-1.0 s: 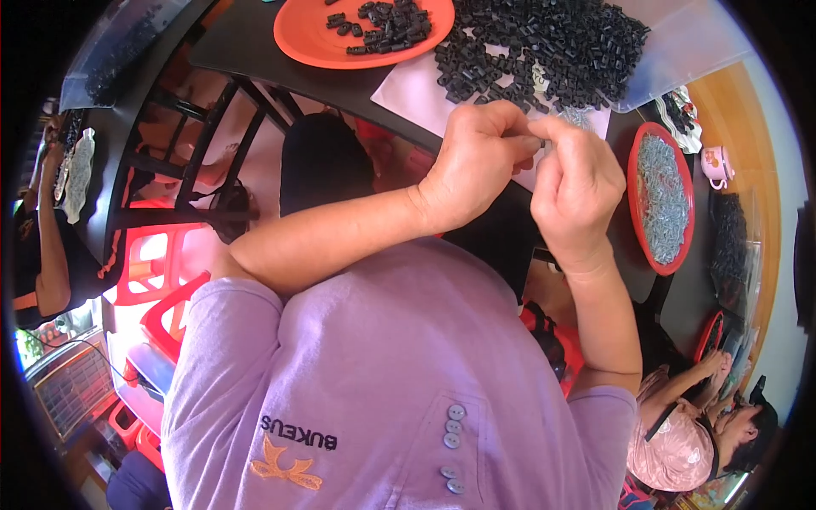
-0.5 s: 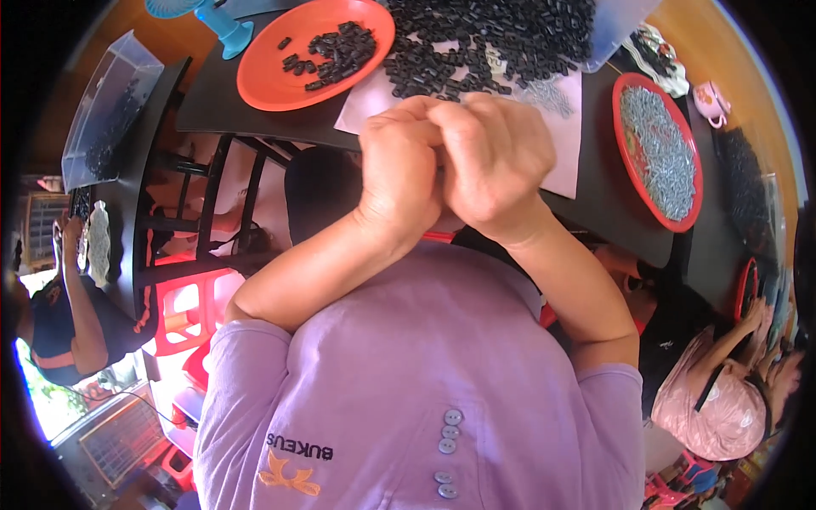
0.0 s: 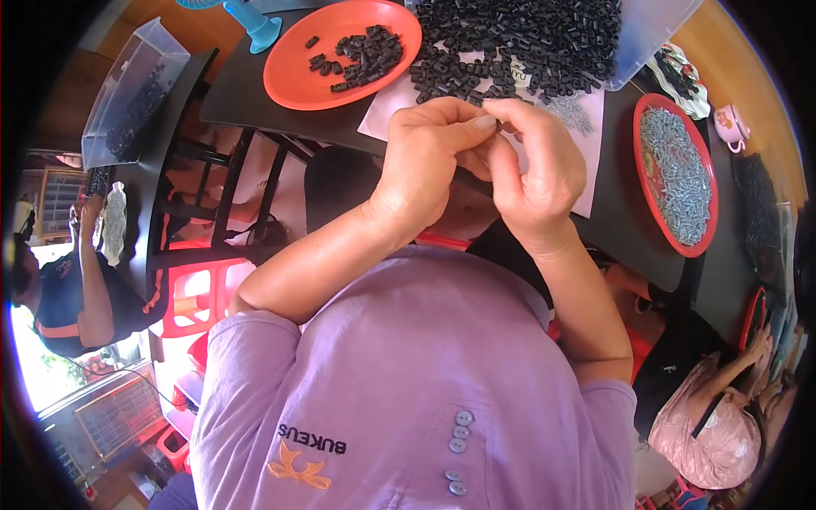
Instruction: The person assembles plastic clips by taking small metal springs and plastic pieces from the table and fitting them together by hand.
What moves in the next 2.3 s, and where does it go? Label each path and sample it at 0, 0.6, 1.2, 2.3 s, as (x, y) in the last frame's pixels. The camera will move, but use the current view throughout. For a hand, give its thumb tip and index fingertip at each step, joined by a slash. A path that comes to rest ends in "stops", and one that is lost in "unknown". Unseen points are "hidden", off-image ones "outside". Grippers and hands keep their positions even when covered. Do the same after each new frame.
small black plastic clip: (497, 125) (514, 130) (396, 41) hidden
left hand: (488, 117)/(495, 126) (503, 123)/(511, 130) (391, 60)/(393, 54) (548, 139)/(541, 157)
right hand: (503, 130)/(494, 109) (523, 135)/(508, 109) (556, 104)/(562, 81) (558, 158)/(563, 149)

